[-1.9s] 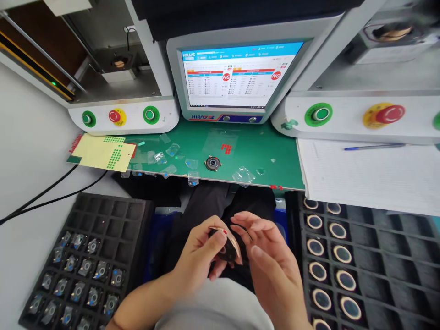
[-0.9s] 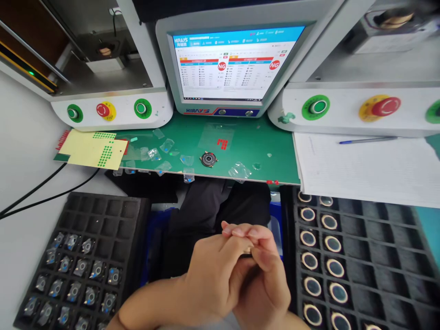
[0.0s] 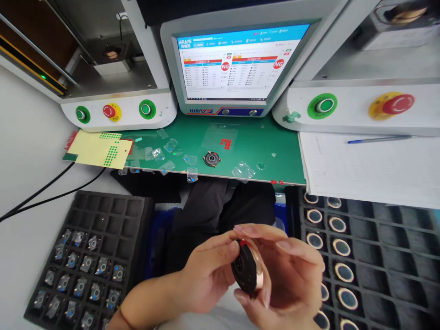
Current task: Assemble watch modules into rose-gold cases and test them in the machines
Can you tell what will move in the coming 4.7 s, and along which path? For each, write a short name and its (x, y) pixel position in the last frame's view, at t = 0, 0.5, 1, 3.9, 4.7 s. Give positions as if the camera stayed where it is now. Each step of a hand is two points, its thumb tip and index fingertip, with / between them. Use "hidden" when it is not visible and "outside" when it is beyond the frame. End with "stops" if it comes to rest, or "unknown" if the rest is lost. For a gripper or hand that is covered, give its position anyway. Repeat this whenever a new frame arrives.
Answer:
rose-gold smartwatch: (248, 267) (242, 247) (279, 203) (245, 134) (245, 136)
rose-gold smartwatch: (212, 159) (212, 159) (213, 157) (205, 134) (207, 137)
rose-gold smartwatch: (112, 53) (112, 53) (112, 53) (164, 135) (166, 135)
rose-gold smartwatch: (407, 14) (407, 14) (407, 14) hidden (289, 141)
left hand: (245, 237)/(257, 275) (238, 227)/(246, 249) (213, 169)/(218, 157) (159, 134)/(166, 132) (208, 140)/(215, 133)
right hand: (234, 281)/(281, 248) (233, 270)/(263, 236) (267, 212)/(292, 201) unknown

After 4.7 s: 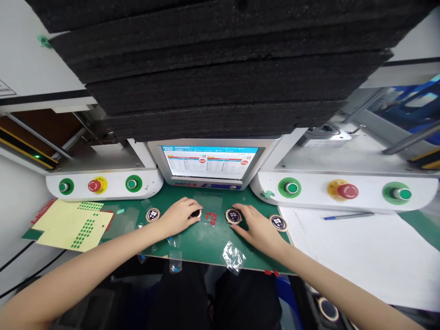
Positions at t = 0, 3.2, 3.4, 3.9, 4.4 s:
rose-gold smartwatch: (234, 216) hidden hidden hidden (359, 168)
rose-gold smartwatch: (196, 214) (112, 138) stops
rose-gold smartwatch: (153, 214) (153, 214) (154, 216) (153, 211) outside
left hand: (198, 217)/(204, 209) (135, 188)/(139, 190) (158, 218)/(159, 213) (160, 213)/(160, 204) outside/(195, 324)
right hand: (235, 222)/(231, 209) (257, 181)/(278, 198) (215, 204)/(227, 215) (208, 195)/(215, 196) outside

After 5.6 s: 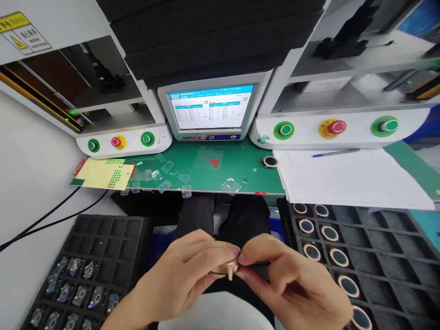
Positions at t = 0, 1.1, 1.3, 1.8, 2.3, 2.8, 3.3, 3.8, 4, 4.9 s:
rose-gold smartwatch: (227, 267) (224, 262) (224, 259) (222, 242) (193, 207) (207, 217) (208, 217) (207, 215) (208, 217) (164, 209)
clear protective film: (231, 184) (231, 184) (231, 184) (231, 184) (230, 186) (232, 189) (216, 211) (214, 210) (213, 216) hidden
left hand: (224, 274)/(245, 259) (222, 269)/(244, 251) (219, 265)/(240, 250) (219, 250)/(236, 233) (189, 197)/(197, 201) (211, 212)/(210, 204) (205, 201)/(217, 211) (209, 207)/(216, 211) (209, 208)/(218, 214) (169, 203)/(174, 208)
right hand: (243, 267)/(278, 304) (245, 268)/(262, 258) (245, 264)/(246, 258) (247, 250)/(258, 275) (230, 197)/(229, 191) (239, 194)/(246, 184) (224, 233)/(215, 244) (218, 236)/(210, 239) (219, 233)/(209, 235) (188, 198)/(178, 197)

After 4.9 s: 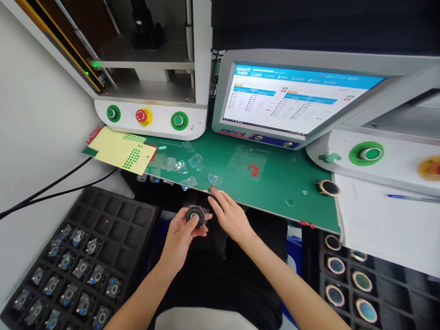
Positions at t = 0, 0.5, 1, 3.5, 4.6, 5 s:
rose-gold smartwatch: (195, 217) (208, 234) (219, 278) hidden hidden hidden
rose-gold smartwatch: (329, 188) (329, 188) (329, 188) (329, 188) (308, 250) (301, 259)
clear film with blue tab: (212, 192) (220, 234) (221, 294) hidden hidden hidden
left hand: (203, 213)/(202, 215) (204, 212)/(220, 234) (224, 231)/(226, 279) unknown
right hand: (218, 204)/(206, 200) (235, 242)/(229, 244) (246, 301)/(221, 301) (364, 209)/(349, 203) unknown

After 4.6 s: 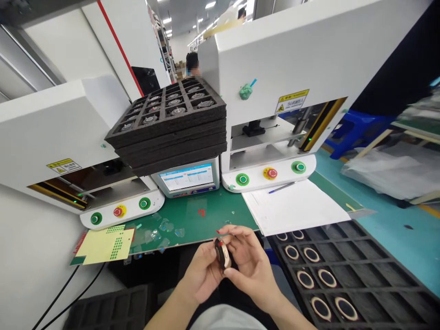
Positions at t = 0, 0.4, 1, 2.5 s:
rose-gold smartwatch: (223, 256) (220, 263) (223, 278) (133, 264)
left hand: (218, 250)/(225, 257) (228, 266)/(226, 258) (228, 277)/(228, 262) (133, 257)/(126, 261)
right hand: (225, 267)/(230, 236) (232, 257)/(233, 261) (233, 269)/(235, 274) (190, 262)/(186, 268)

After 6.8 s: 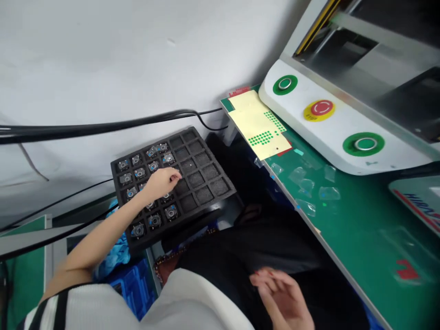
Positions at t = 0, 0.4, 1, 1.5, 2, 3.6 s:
clear protective film: hidden hidden hidden (165, 162) (202, 180) (321, 237)
left hand: (177, 176)/(180, 178) (179, 170)/(178, 167) (175, 168)/(174, 164) (180, 168)/(179, 164) (222, 185)/(214, 185) (164, 159)/(162, 154)
right hand: (261, 286)/(270, 275) (250, 263)/(254, 254) (267, 281)/(263, 273) (275, 292)/(269, 282) (288, 296)/(275, 282) unknown

